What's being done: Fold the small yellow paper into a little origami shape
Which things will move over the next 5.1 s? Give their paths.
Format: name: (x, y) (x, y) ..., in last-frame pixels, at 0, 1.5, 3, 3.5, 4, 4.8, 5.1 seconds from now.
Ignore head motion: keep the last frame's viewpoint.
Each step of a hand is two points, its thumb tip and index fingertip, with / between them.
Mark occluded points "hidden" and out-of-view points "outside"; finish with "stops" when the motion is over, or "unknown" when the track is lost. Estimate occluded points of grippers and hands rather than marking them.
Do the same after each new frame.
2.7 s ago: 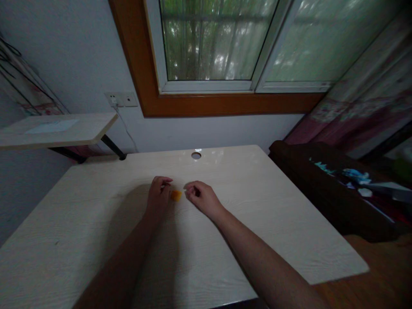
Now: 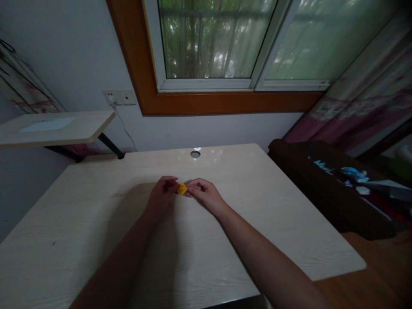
left hand: (177, 186)/(175, 180) (181, 188)/(179, 183) (182, 189)/(181, 189) (182, 188)/(181, 188) (185, 192)/(185, 188) (182, 192)/(183, 188) (181, 191)/(182, 189)

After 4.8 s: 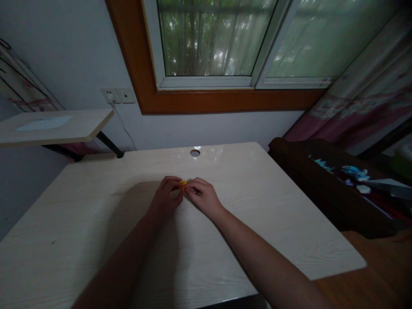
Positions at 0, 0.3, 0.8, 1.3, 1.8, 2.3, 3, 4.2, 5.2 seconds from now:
right hand: (187, 190)/(183, 190) (187, 191)/(182, 191) (187, 191)/(185, 183) (187, 189)/(186, 181) (187, 189)/(184, 182) (187, 190)/(184, 182) (187, 189)/(185, 187) stops

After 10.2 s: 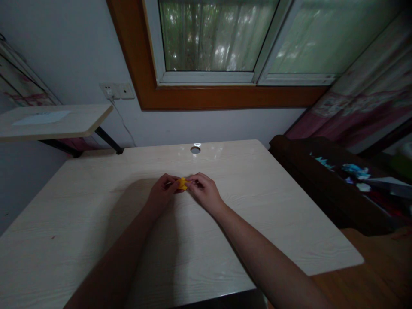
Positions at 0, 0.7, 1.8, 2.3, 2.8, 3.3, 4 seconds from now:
left hand: (181, 182)/(176, 185) (179, 182)/(181, 177) (182, 187)/(181, 187) (180, 184)/(179, 185) (181, 184)/(177, 178) (181, 187)/(182, 184) (181, 187)/(185, 178)
right hand: (188, 184)/(186, 182) (188, 187)/(185, 182) (190, 186)/(188, 178) (190, 185)/(191, 174) (190, 184)/(189, 178) (187, 186)/(186, 185) (189, 186)/(186, 186)

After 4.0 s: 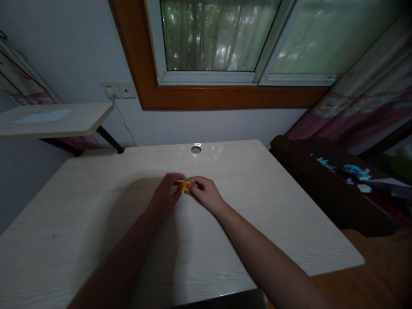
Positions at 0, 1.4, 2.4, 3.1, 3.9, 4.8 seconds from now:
left hand: (181, 187)/(185, 178) (181, 190)/(183, 188) (179, 185)/(178, 185) (179, 185)/(176, 184) (181, 184)/(181, 180) (178, 184)/(179, 180)

